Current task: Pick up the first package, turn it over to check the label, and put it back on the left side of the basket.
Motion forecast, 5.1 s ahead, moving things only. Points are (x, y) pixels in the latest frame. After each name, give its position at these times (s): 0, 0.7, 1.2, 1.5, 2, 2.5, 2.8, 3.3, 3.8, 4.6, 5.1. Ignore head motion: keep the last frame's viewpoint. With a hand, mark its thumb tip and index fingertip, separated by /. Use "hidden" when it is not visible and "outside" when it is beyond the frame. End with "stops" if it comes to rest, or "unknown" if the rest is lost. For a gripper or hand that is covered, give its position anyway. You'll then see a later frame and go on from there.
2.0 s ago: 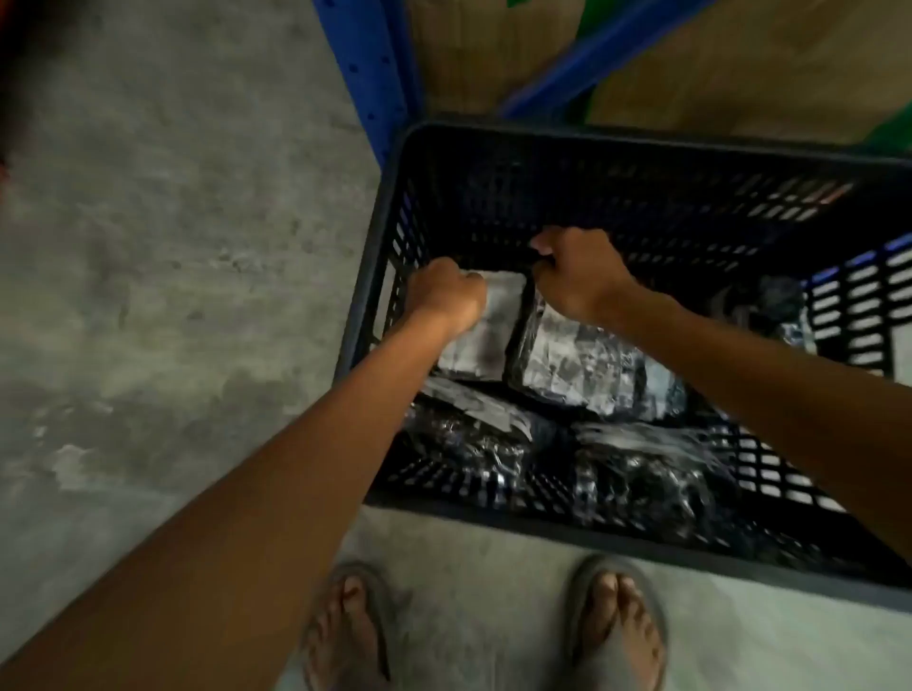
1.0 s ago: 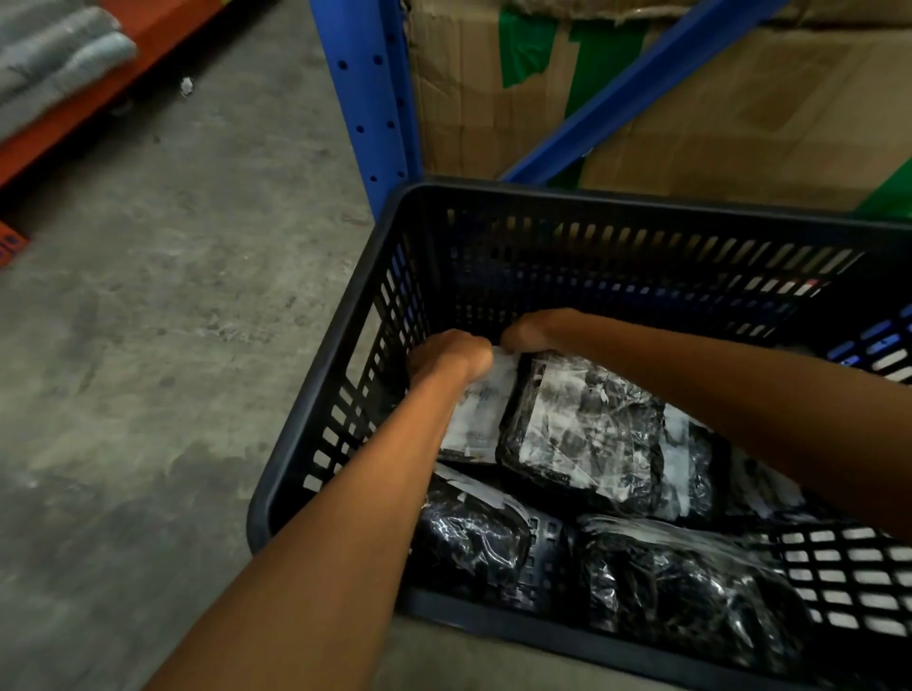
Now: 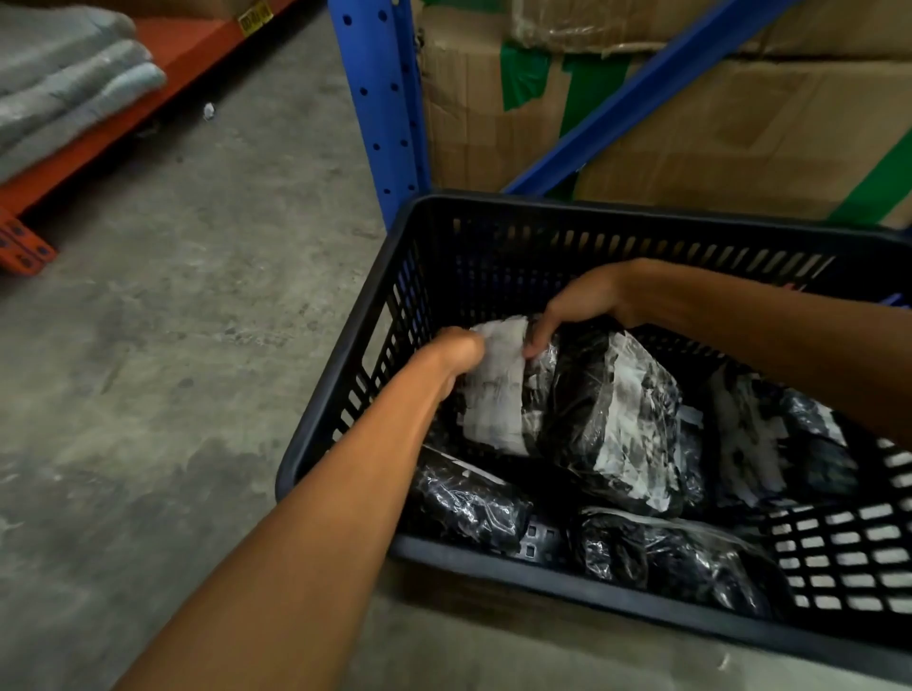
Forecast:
small black package with white label: (502, 385) (569, 324) (567, 313) (573, 346) (506, 351) (493, 374) (488, 382) (470, 455) stops
black wrapped package with white label: (470, 502) (470, 502) (470, 502) (470, 502) (470, 502) (470, 502) (470, 502) (470, 502) (455, 502) (509, 313) (436, 289)
left hand: (481, 340)/(459, 340) (468, 226)/(517, 277) (511, 292)/(509, 230) (512, 286)/(523, 268) (456, 324)/(451, 338) (460, 380)/(451, 354) (452, 369)/(450, 354) (447, 415)/(438, 400) (428, 449)/(430, 407) (465, 285)/(417, 259) (400, 202)/(499, 227)
right hand: (520, 357)/(526, 342) (614, 349)/(599, 272) (648, 254)/(676, 268) (615, 299)/(585, 313) (539, 335)/(546, 334) (521, 370)/(561, 339) (520, 367)/(553, 344) (509, 449)/(511, 456) (479, 479)/(491, 480) (559, 296)/(596, 265) (504, 255)/(479, 206)

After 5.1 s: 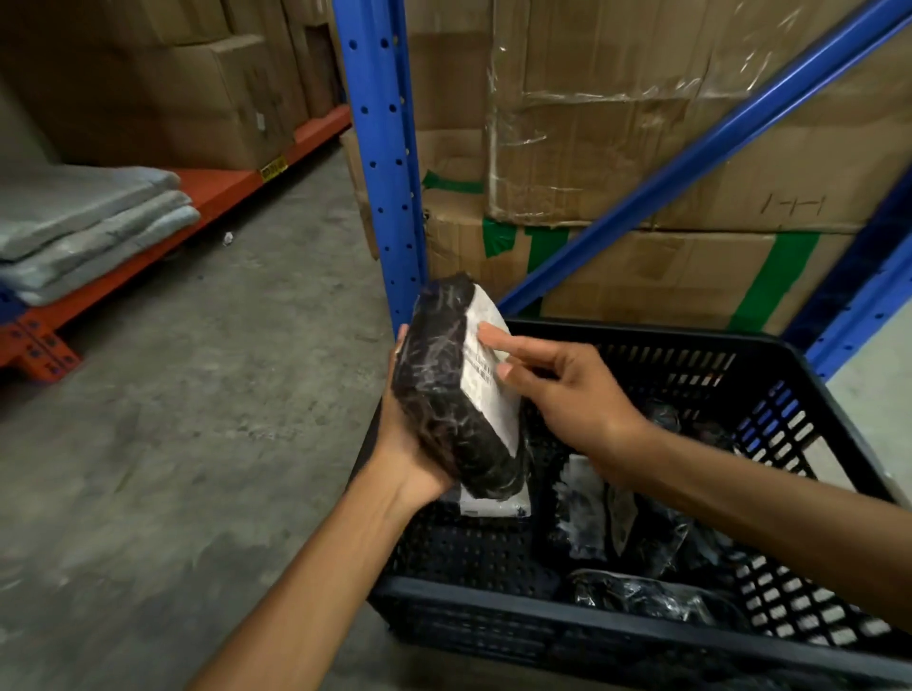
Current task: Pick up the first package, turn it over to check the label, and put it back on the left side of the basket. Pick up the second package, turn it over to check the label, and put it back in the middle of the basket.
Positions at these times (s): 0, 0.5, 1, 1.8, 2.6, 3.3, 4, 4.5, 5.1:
black wrapped package with white label: (459, 388) (465, 360) (494, 420) (528, 420) (494, 442) (514, 475) stops
black package with barcode and QR label: (648, 520) (648, 520) (648, 520) (648, 520) (648, 520) (691, 486) (613, 394) (517, 339) (536, 374)
left hand: (424, 328)/(490, 341) (401, 338)/(458, 331) (472, 355)/(481, 377) (529, 442)/(483, 428) (487, 456)/(443, 419) (618, 490)/(641, 503) (549, 391)/(536, 382) (478, 344)/(479, 347) (538, 407)/(442, 300)
right hand: (497, 362)/(478, 330) (477, 369)/(468, 378) (519, 421)/(497, 373) (534, 397)/(545, 379) (499, 431)/(530, 416) (622, 450)/(668, 441) (634, 380)/(607, 363) (607, 321)/(553, 353) (583, 371)/(560, 349)

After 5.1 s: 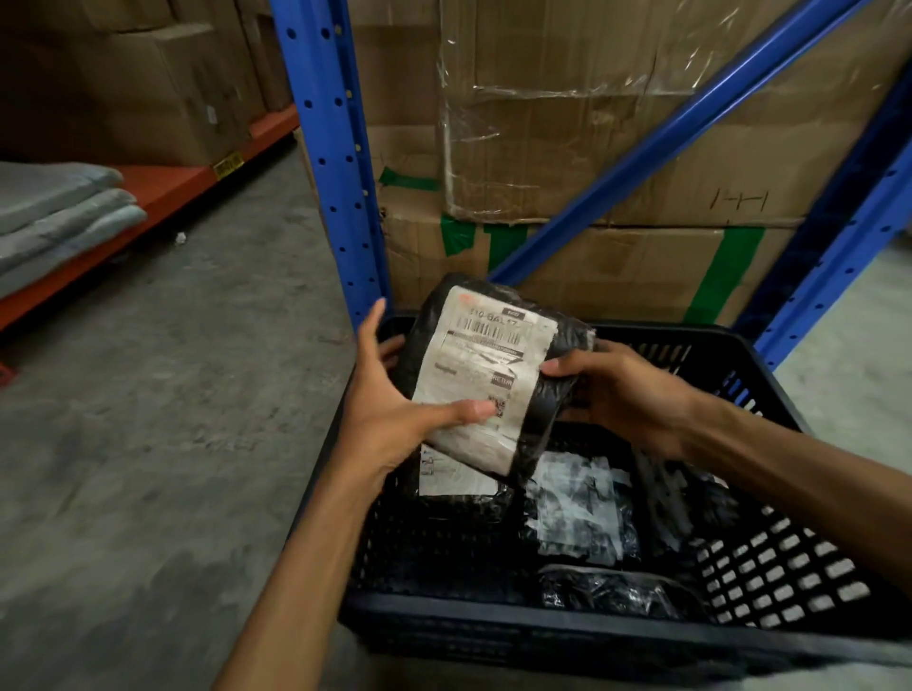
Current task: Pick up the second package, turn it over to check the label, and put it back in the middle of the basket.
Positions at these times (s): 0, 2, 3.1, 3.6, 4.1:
black package with barcode and QR label: (484, 379) (460, 420) stops
glossy black package with QR label: (577, 507) (587, 502) (596, 391) (571, 403) (636, 371)
left hand: (496, 408)/(397, 302) (550, 454)/(546, 465) (499, 328)/(552, 359) unknown
right hand: (541, 370)/(519, 348) (620, 477)/(600, 491) (581, 367)/(566, 346) (544, 411)/(575, 361) (601, 393)/(589, 393)

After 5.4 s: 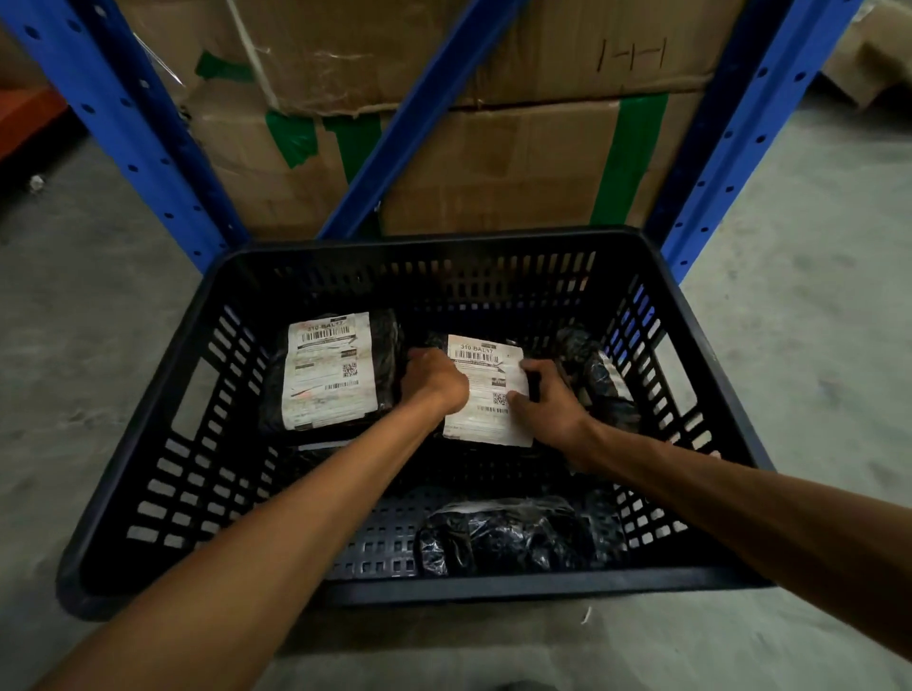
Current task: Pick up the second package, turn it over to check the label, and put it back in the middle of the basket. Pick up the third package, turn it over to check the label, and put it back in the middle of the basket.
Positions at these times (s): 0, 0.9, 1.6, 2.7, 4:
glossy black package with QR label: (482, 390) (463, 459) stops
black package with scribbled label: (510, 537) (510, 537) (496, 412) (425, 264) (475, 393)
left hand: (445, 380)/(436, 372) (453, 432)/(422, 432) (471, 364)/(483, 384) (398, 231)/(413, 251) (446, 376)/(421, 366)
right hand: (510, 393)/(526, 366) (539, 444)/(569, 479) (539, 326)/(553, 388) (474, 211)/(521, 166) (499, 374)/(542, 352)

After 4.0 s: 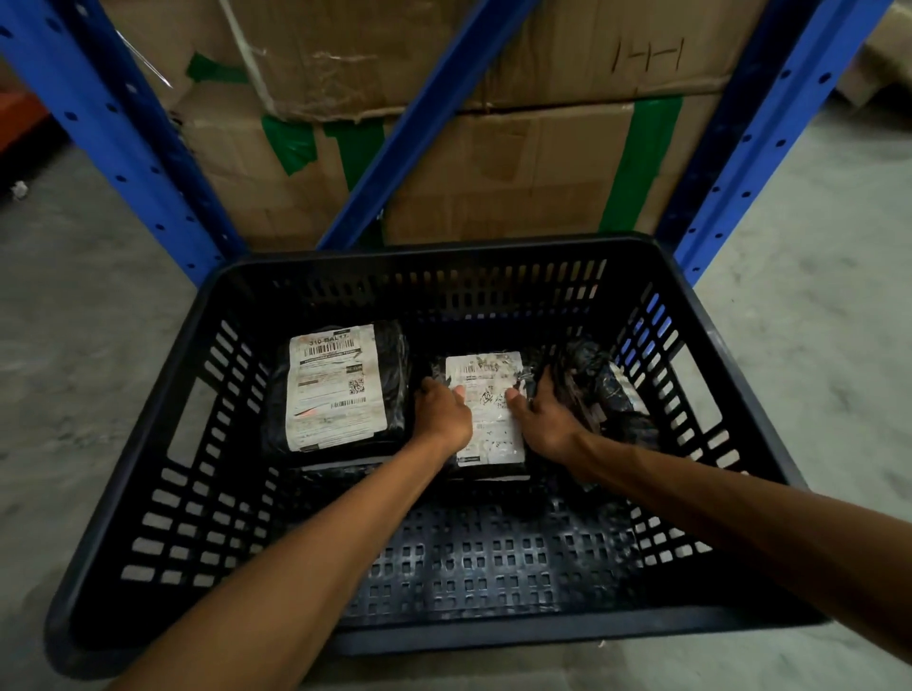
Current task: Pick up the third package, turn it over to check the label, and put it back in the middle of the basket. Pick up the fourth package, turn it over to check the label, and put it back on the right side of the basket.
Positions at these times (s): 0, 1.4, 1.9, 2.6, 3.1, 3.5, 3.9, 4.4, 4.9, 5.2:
black package with scribbled label: (484, 409) (479, 451) stops
large black package with worn white label: (606, 399) (592, 394) (514, 313) (446, 276) (472, 298) (435, 270) (448, 358) (441, 361) (453, 332) (486, 359)
left hand: (453, 390)/(426, 380) (559, 327)/(565, 337) (510, 274)/(520, 292) (399, 291)/(382, 260) (365, 293)/(399, 291) (328, 251)/(380, 252) (374, 316)/(407, 285) (380, 308)/(413, 294) (295, 258)/(367, 270) (431, 325)/(391, 312)
right hand: (508, 387)/(551, 363) (590, 393)/(604, 367) (565, 382)/(528, 305) (511, 278)/(530, 267) (529, 259)/(550, 200) (490, 292)/(506, 262) (512, 241)/(487, 260) (488, 228)/(456, 279) (511, 270)/(487, 279) (539, 322)/(515, 329)

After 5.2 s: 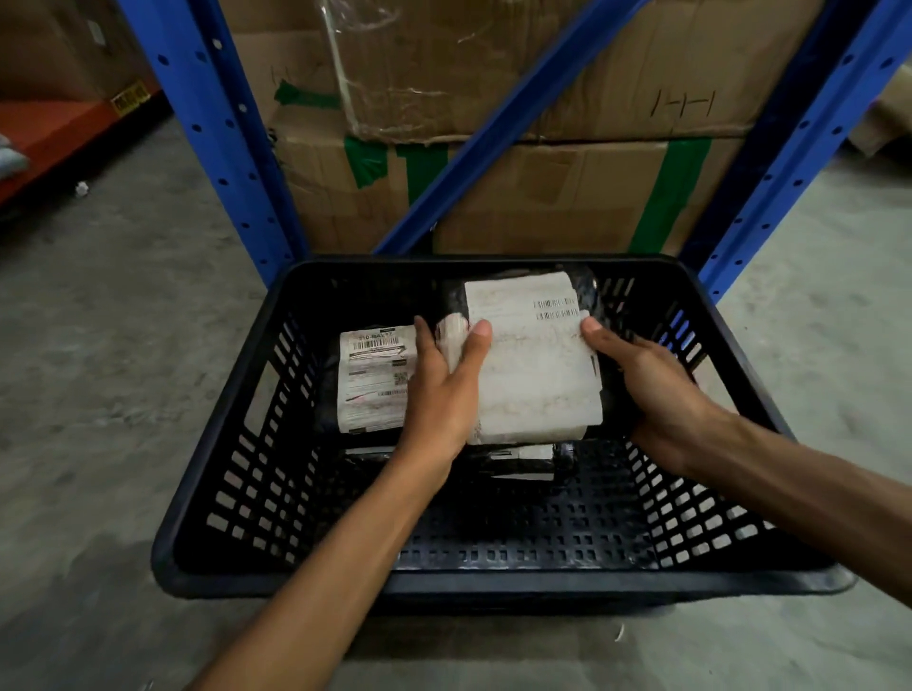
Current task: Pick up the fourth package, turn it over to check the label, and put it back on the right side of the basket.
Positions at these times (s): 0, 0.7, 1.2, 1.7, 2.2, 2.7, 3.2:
large black package with worn white label: (527, 356) (532, 356) (542, 342) (586, 309) (551, 325) (550, 366) (515, 380)
left hand: (487, 320)/(444, 310) (497, 318)/(496, 323) (500, 323)/(495, 314) (518, 255)/(531, 299) (531, 344)/(518, 327) (520, 337)/(488, 338) (483, 350)/(447, 345)
right hand: (580, 324)/(556, 331) (579, 330)/(560, 345) (579, 368)/(562, 347) (598, 264)/(577, 290) (638, 287)/(590, 324) (571, 320)/(575, 314) (529, 347)/(564, 339)

